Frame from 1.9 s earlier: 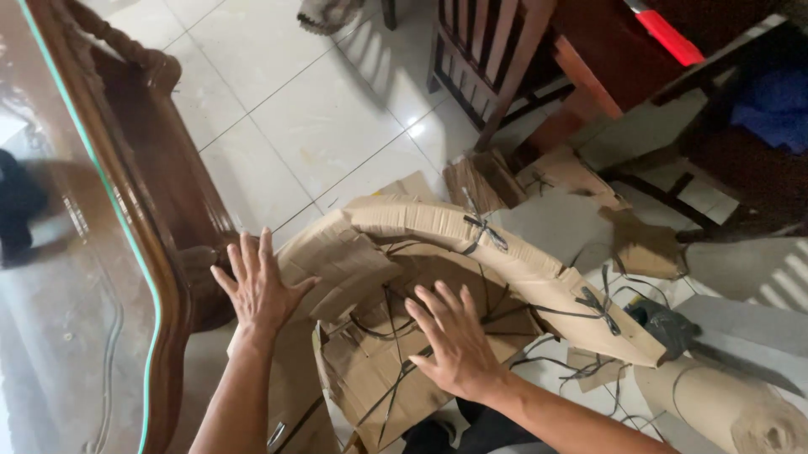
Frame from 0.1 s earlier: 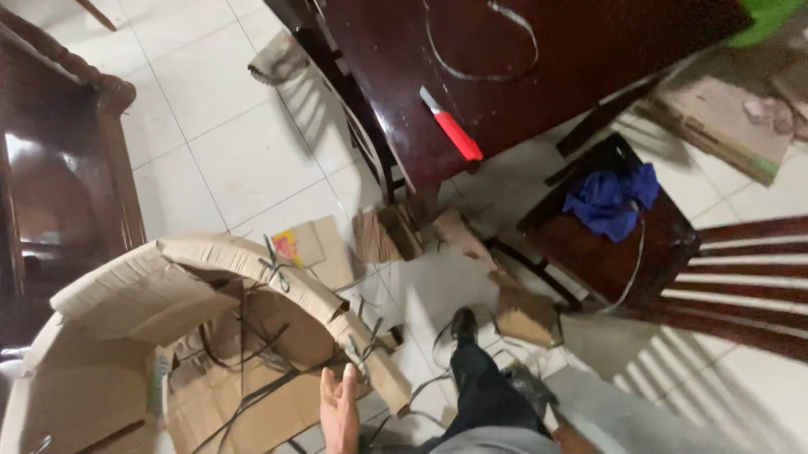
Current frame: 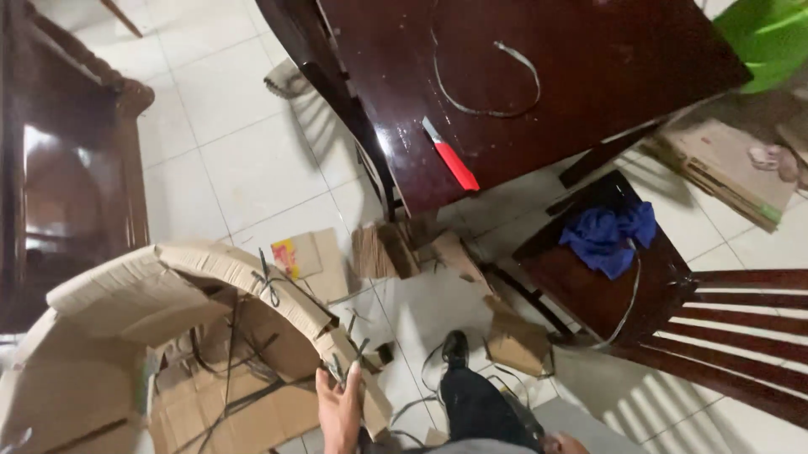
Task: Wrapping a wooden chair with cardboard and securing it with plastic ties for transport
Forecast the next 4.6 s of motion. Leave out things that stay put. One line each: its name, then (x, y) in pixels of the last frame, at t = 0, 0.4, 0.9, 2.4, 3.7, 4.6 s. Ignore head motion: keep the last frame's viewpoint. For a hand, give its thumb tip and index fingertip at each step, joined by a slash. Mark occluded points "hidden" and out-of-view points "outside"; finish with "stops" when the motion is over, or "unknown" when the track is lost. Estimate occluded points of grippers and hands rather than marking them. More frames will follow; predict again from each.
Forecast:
cardboard-wrapped wooden chair: (208, 353) (169, 379) (186, 356) (136, 382) (192, 335) (189, 341)
black plastic tie: (492, 113) (492, 113) (492, 113) (129, 44) hidden hidden
left hand: (351, 364)/(329, 365) (355, 355)/(332, 349) (355, 362)/(334, 351) (131, 298)/(148, 321) (155, 286)/(170, 298) (128, 286)/(131, 293)
right hand: (545, 420)/(542, 417) (560, 360)/(555, 352) (552, 227)/(542, 217) (99, 37)/(83, 45) (100, 270)/(101, 251) (74, 266)/(106, 258)

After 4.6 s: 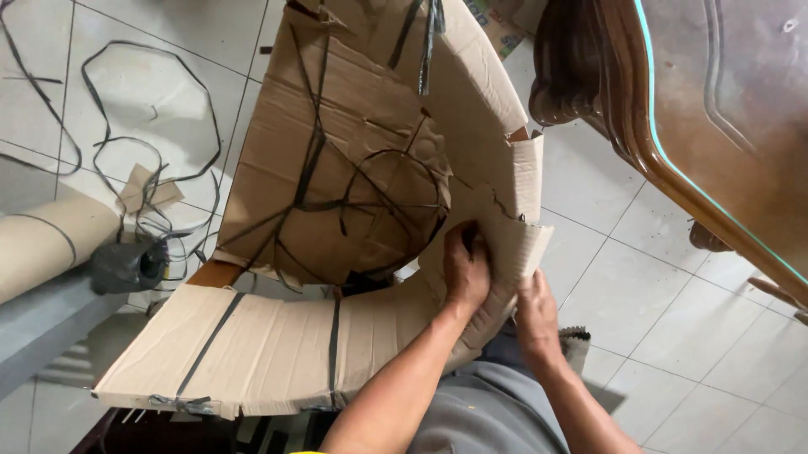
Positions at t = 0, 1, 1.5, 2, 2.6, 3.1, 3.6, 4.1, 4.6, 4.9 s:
black plastic tie: hidden (458, 228) (493, 285) (492, 301) (470, 309) (523, 269) (579, 277) (572, 291) (578, 273) (571, 271)
left hand: (475, 239)/(472, 223) (459, 220)/(462, 219) (454, 210)/(455, 206) (495, 210)/(496, 211) (482, 223)/(481, 216) (564, 288)/(569, 245) (581, 287)/(564, 276) (560, 288)/(567, 277) (577, 278)/(566, 273) (573, 276)/(567, 272)
right hand: (524, 274)/(513, 269) (507, 307)/(491, 281) (515, 309)/(513, 276) (542, 260)/(535, 251) (486, 216)/(479, 217) (546, 230)/(538, 235) (595, 272)/(575, 281) (572, 286)/(567, 288) (582, 276)/(585, 258) (561, 279)/(565, 253)

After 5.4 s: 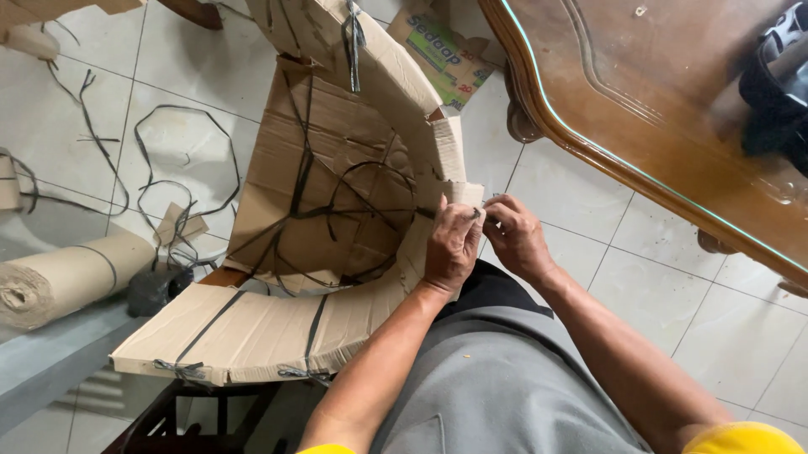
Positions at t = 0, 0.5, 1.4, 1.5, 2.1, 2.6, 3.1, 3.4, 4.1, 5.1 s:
black plastic tie: (477, 213) (459, 202) (460, 217) (462, 222) (469, 219) (478, 218) (465, 223) (465, 218) (464, 207) (458, 200)
left hand: (484, 215)/(484, 215) (463, 199)/(463, 202) (433, 216)/(433, 224) (434, 210)/(428, 228) (451, 190)/(450, 221) (461, 204)/(459, 226) (472, 224)/(468, 228) (473, 226)/(470, 229) (463, 216)/(456, 217) (453, 222)/(454, 219)
right hand: (485, 220)/(481, 217) (471, 221)/(464, 205) (509, 220)/(514, 223) (509, 226)/(516, 235) (517, 170)/(511, 185) (551, 193)/(543, 218) (464, 222)/(483, 236) (475, 208)/(470, 201) (469, 224)/(471, 196) (463, 229)/(464, 229)

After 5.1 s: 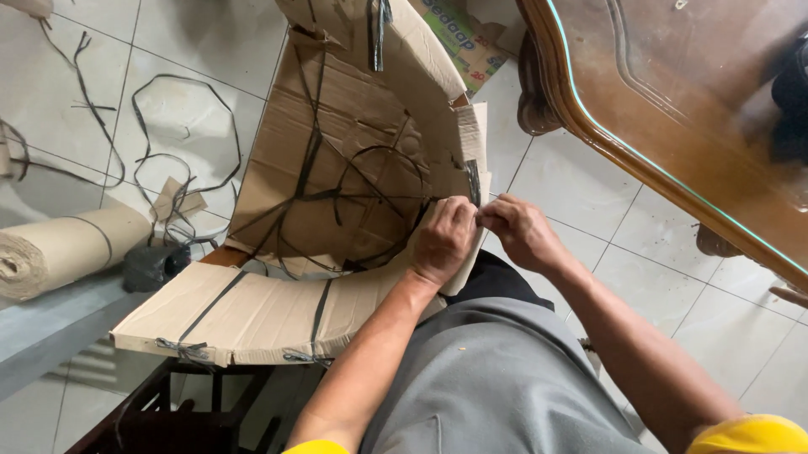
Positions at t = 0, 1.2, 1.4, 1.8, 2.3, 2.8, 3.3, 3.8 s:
cardboard-wrapped wooden chair: (347, 195) (347, 195) (347, 195) (347, 195) (363, 196) (354, 187) (324, 195) (324, 195)
black plastic tie: (475, 192) (486, 205) (487, 199) (478, 212) (439, 200) stops
black plastic tie: (379, 148) (379, 148) (379, 148) (379, 148) (383, 158) (293, 158) (315, 206) (507, 314)
left hand: (470, 214)/(472, 210) (490, 224)/(483, 229) (481, 211)/(482, 219) (410, 213)/(418, 217) (357, 204)/(351, 209) (224, 165)/(244, 173) (319, 256)/(326, 270) (366, 251)/(369, 226)
right hand: (480, 221)/(481, 221) (507, 193)/(508, 205) (507, 185)/(509, 197) (511, 167)/(519, 160) (455, 152)/(484, 122) (455, 148)/(482, 118) (410, 196)/(438, 130) (582, 284)/(569, 296)

